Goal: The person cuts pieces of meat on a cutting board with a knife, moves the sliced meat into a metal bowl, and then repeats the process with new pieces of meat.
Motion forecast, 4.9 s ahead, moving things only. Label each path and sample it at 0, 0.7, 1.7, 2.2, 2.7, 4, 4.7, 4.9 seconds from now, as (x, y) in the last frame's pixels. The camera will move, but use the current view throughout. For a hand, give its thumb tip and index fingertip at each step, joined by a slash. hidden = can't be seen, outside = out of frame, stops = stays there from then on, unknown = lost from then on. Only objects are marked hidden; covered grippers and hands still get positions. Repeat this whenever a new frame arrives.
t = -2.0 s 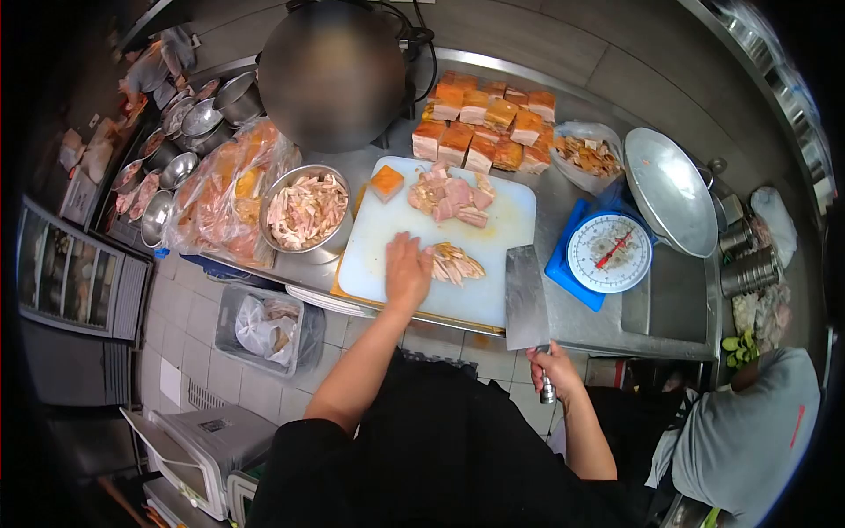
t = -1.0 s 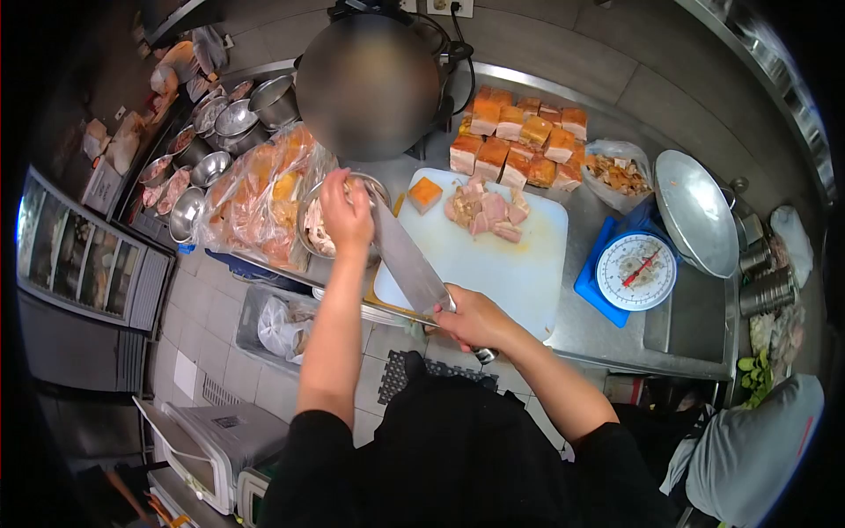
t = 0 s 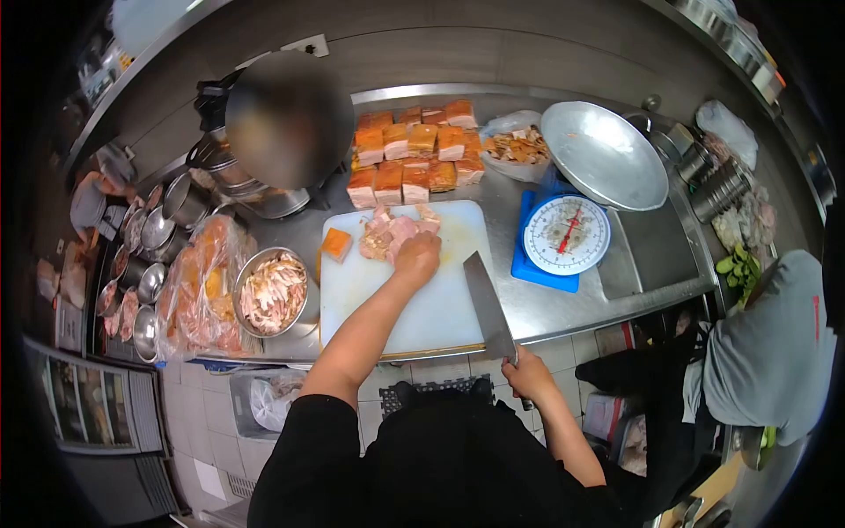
steel cleaver: (488, 308) (470, 307) (408, 289) (411, 295) (400, 289) (403, 290) (430, 333) (434, 330)
brown-edged piece of pork: (425, 276) (431, 315) (423, 318) (418, 319) (411, 320) hidden (436, 299) (436, 299)
left hand: (435, 251)/(434, 245) (417, 313)/(412, 305) (414, 308)/(411, 305) (411, 313)/(409, 310) (410, 311)/(409, 309) (409, 316)/(408, 311) (431, 226)/(433, 222) (434, 218)/(432, 216)
right hand: (504, 359)/(503, 347) (501, 353)/(505, 342) (447, 317)/(446, 308) (447, 324)/(449, 317) (439, 319)/(441, 310) (438, 323)/(440, 316) (468, 364)/(465, 353) (470, 364)/(464, 349)

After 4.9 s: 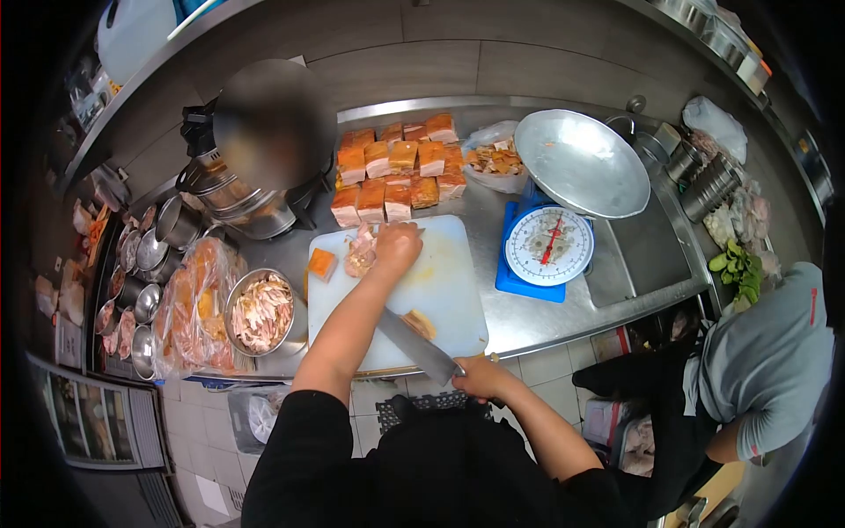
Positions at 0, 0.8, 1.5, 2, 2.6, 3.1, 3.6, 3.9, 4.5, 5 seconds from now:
steel cleaver: (417, 346) (453, 316) (394, 310) (383, 303) (389, 309) (393, 312) (383, 305) stops
left hand: (415, 235)/(413, 233) (400, 338)/(400, 320) (404, 336)/(405, 329) (405, 335)/(403, 333) (399, 338)/(397, 334) (397, 346)/(399, 339) (399, 346)/(400, 337) (400, 347)/(402, 338) (400, 344)/(399, 336) (401, 340)/(400, 338)
right hand: (454, 379)/(448, 364) (482, 358)/(482, 347) (442, 336)/(439, 328) (426, 333)/(432, 327) (427, 340)/(431, 333) (436, 340)/(439, 336) (423, 335)/(427, 329) (422, 331)/(426, 324) (422, 342)/(426, 335) (422, 342)/(426, 333)

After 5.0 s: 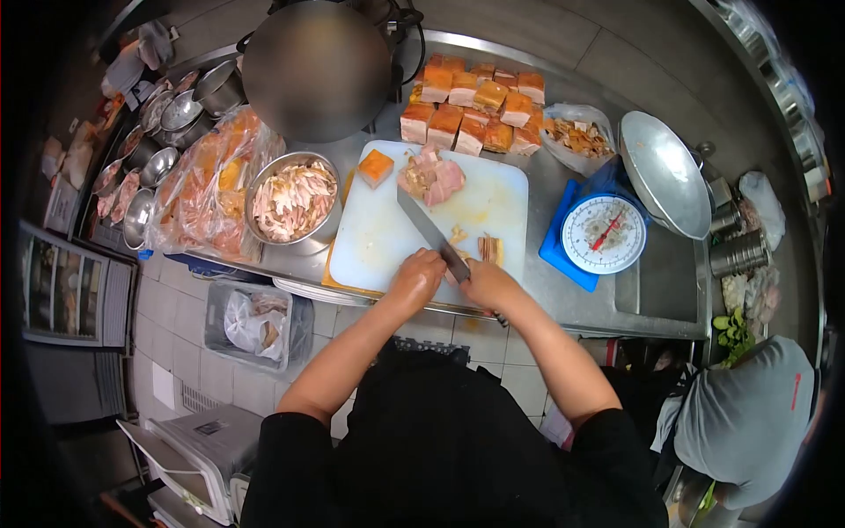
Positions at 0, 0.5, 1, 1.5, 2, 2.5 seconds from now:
steel cleaver: (434, 234) (442, 245) (533, 257) (502, 273) (491, 288) (375, 246)
brown-edged piece of pork: (490, 249) (490, 249) (490, 249) (446, 233) (391, 213) (327, 191)
pink piece of pork: (452, 273) (451, 273) (470, 258) (432, 239) (383, 215) (323, 187)
left hand: (438, 272)/(439, 269) (438, 273)/(440, 269) (456, 249)/(457, 239) (486, 244)/(480, 228) (487, 251)/(480, 231) (311, 158)/(310, 146)
right hand: (464, 280)/(468, 273) (468, 286)/(469, 281) (535, 307)/(538, 308) (499, 322)/(503, 323) (486, 339)/(489, 338) (403, 303)/(406, 301)

